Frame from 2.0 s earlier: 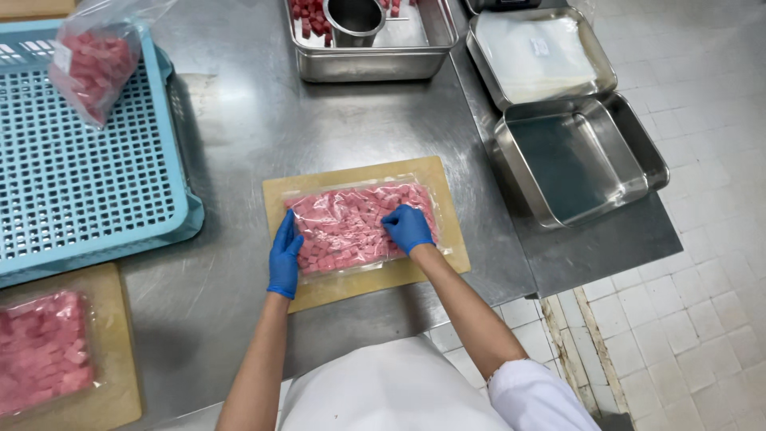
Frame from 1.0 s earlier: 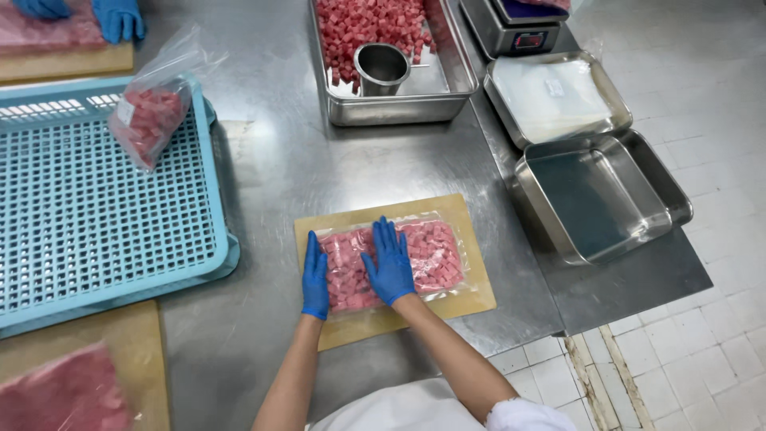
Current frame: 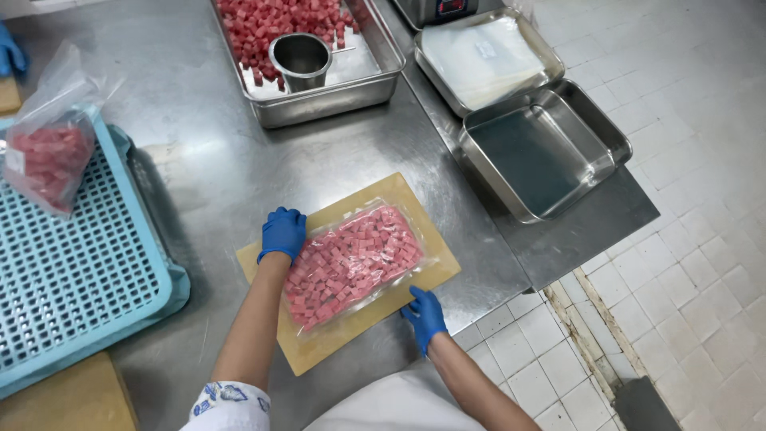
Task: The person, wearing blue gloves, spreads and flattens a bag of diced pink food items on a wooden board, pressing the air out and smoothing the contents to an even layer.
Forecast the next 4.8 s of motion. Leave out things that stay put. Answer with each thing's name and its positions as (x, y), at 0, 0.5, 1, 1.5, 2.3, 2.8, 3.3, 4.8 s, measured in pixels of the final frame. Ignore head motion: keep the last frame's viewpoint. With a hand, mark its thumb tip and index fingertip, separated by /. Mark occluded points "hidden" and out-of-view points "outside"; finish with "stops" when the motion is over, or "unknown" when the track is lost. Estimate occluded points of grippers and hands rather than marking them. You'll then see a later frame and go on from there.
clear bag of diced pink food: (352, 266) (312, 270) (321, 265) (323, 261) (319, 264) (323, 269) stops
tan cutting board: (348, 272) (310, 273) (323, 271) stops
left hand: (300, 219)/(298, 224) (277, 320)/(264, 326) (369, 337)/(363, 310) (365, 319)/(360, 316) (367, 326)/(365, 322) (299, 271)/(279, 252) (251, 227)/(247, 235) (263, 257)/(243, 241)
right hand: (411, 288)/(418, 285) (331, 213)/(347, 197) (402, 278)/(397, 271) (379, 341)/(368, 328) (343, 339)/(335, 307) (342, 342)/(331, 309) (337, 341)/(323, 311) (274, 264)/(264, 250)

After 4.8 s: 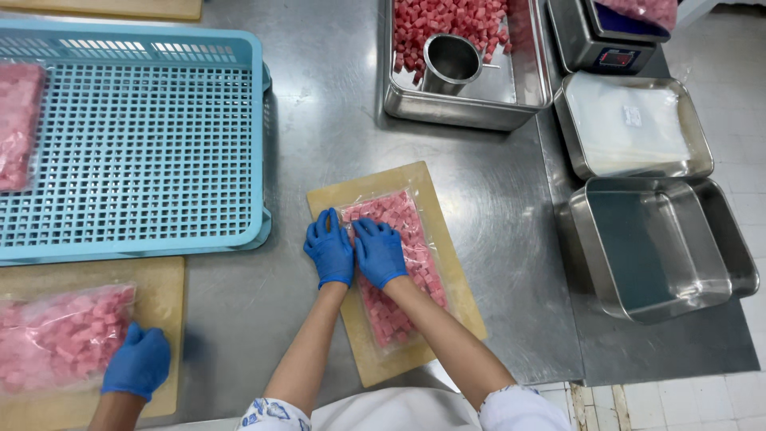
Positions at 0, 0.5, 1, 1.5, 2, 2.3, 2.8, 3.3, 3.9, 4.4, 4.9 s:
left hand: (344, 231)/(333, 210) (344, 232)/(334, 209) (342, 238)/(337, 215) (393, 364)/(385, 346) (387, 343)/(383, 345) (392, 347)/(389, 344) (392, 351)/(397, 348) (349, 250)/(343, 249) (346, 248)/(340, 242) (342, 235)/(339, 231) (343, 229)/(340, 225)
right hand: (354, 244)/(349, 227) (352, 239)/(348, 221) (386, 247)/(374, 236) (430, 379)/(418, 371) (401, 364)/(394, 346) (390, 344)/(383, 317) (382, 336)/(372, 307) (372, 341)/(372, 306) (414, 357)/(406, 347) (371, 248)/(360, 230) (362, 240)/(351, 225)

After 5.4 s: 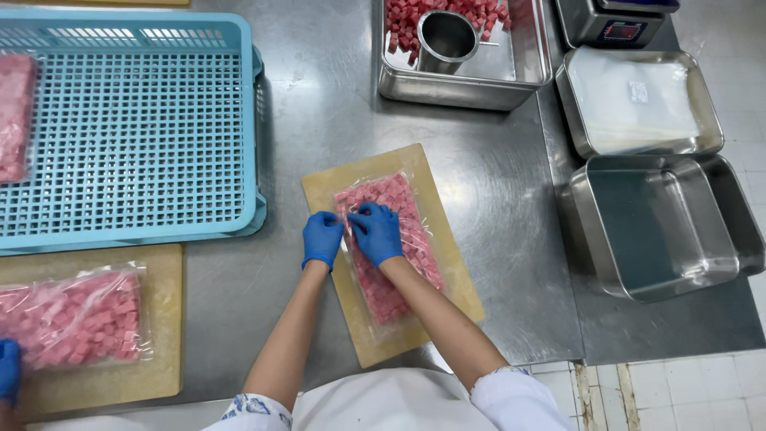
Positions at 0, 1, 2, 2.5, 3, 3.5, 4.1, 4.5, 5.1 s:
left hand: (341, 222)/(336, 216) (343, 224)/(333, 218) (346, 225)/(333, 217) (384, 332)/(382, 324) (388, 320)/(384, 320) (393, 331)/(393, 326) (391, 303)/(390, 294) (391, 253)/(371, 219) (411, 264)/(398, 229)
right hand: (353, 225)/(347, 217) (361, 226)/(364, 216) (384, 227)/(379, 222) (421, 353)/(414, 348) (392, 332)/(389, 314) (384, 316)/(376, 288) (371, 324)/(369, 286) (394, 333)/(397, 297) (422, 328)/(423, 300)

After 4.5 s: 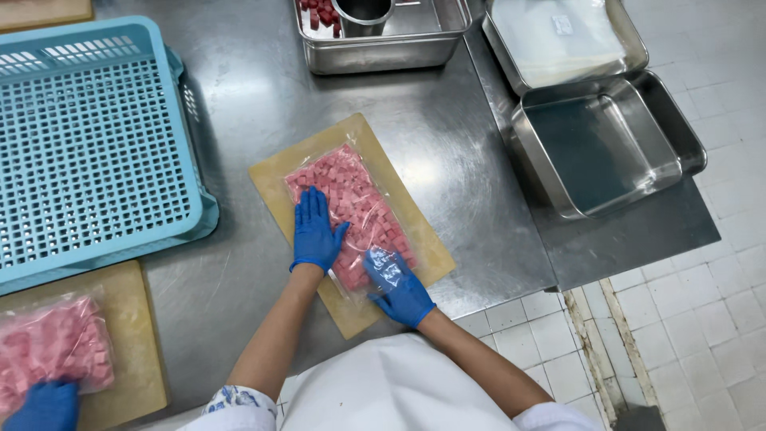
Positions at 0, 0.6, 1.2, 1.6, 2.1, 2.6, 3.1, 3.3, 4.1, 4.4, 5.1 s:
left hand: (349, 223)/(324, 195) (371, 229)/(352, 198) (401, 250)/(398, 217) (402, 249)/(400, 217) (403, 252)/(402, 219) (358, 179)/(352, 157) (348, 164)/(354, 153) (347, 167)/(353, 160) (349, 198)/(355, 179) (396, 295)/(394, 271) (383, 231)/(380, 214)
right hand: (367, 298)/(363, 263) (395, 289)/(390, 262) (413, 268)/(414, 267) (404, 283)/(407, 263) (397, 282)/(394, 262) (419, 261)/(411, 253) (356, 162)/(364, 160) (356, 160)/(365, 159) (429, 209)/(429, 201) (438, 292)/(435, 286) (372, 272)/(384, 241)

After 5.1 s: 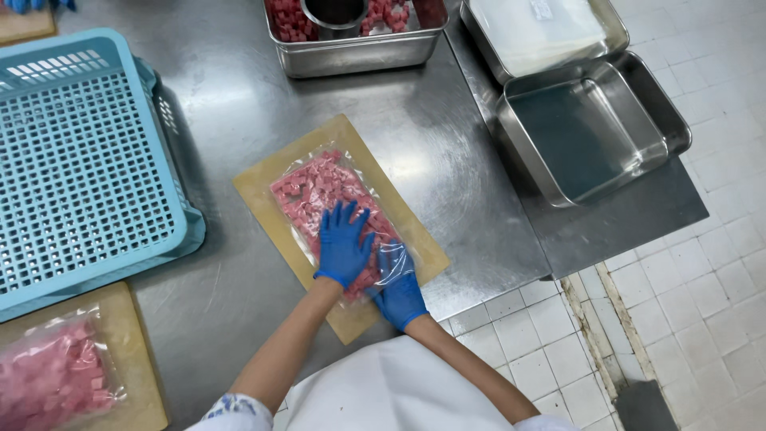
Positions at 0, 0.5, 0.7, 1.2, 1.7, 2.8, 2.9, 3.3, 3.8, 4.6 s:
left hand: (375, 238)/(370, 221) (368, 217)/(358, 190) (362, 198)/(352, 180) (358, 196)/(350, 172) (358, 197)/(350, 172) (398, 266)/(395, 236) (397, 263)/(396, 238) (402, 256)/(396, 240) (385, 241)/(377, 221) (349, 205)/(339, 180)
right hand: (366, 279)/(377, 247) (363, 285)/(375, 244) (382, 290)/(388, 256) (388, 283)/(396, 250) (395, 287)/(395, 260) (405, 258)/(407, 246) (404, 256)/(405, 247) (408, 255)/(405, 249) (397, 221)/(396, 214) (342, 175)/(350, 168)

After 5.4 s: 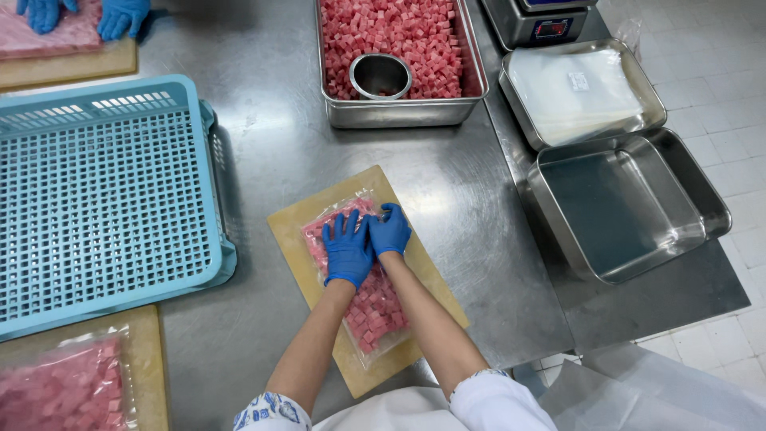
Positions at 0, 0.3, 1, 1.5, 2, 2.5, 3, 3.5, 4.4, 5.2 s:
left hand: (371, 245)/(368, 220) (373, 247)/(371, 223) (372, 247)/(371, 223) (373, 251)/(371, 226) (372, 250)/(370, 224) (385, 277)/(381, 250) (415, 326)/(410, 289) (414, 326)/(413, 291) (398, 268)/(389, 243) (395, 259)/(387, 231)
right hand: (374, 221)/(383, 212) (378, 219)/(383, 215) (377, 221)/(379, 219) (375, 218)/(381, 218) (368, 214)/(379, 211) (411, 272)/(406, 262) (421, 311)/(428, 296) (422, 307)/(428, 301) (420, 302)/(421, 288) (417, 299)/(419, 287)

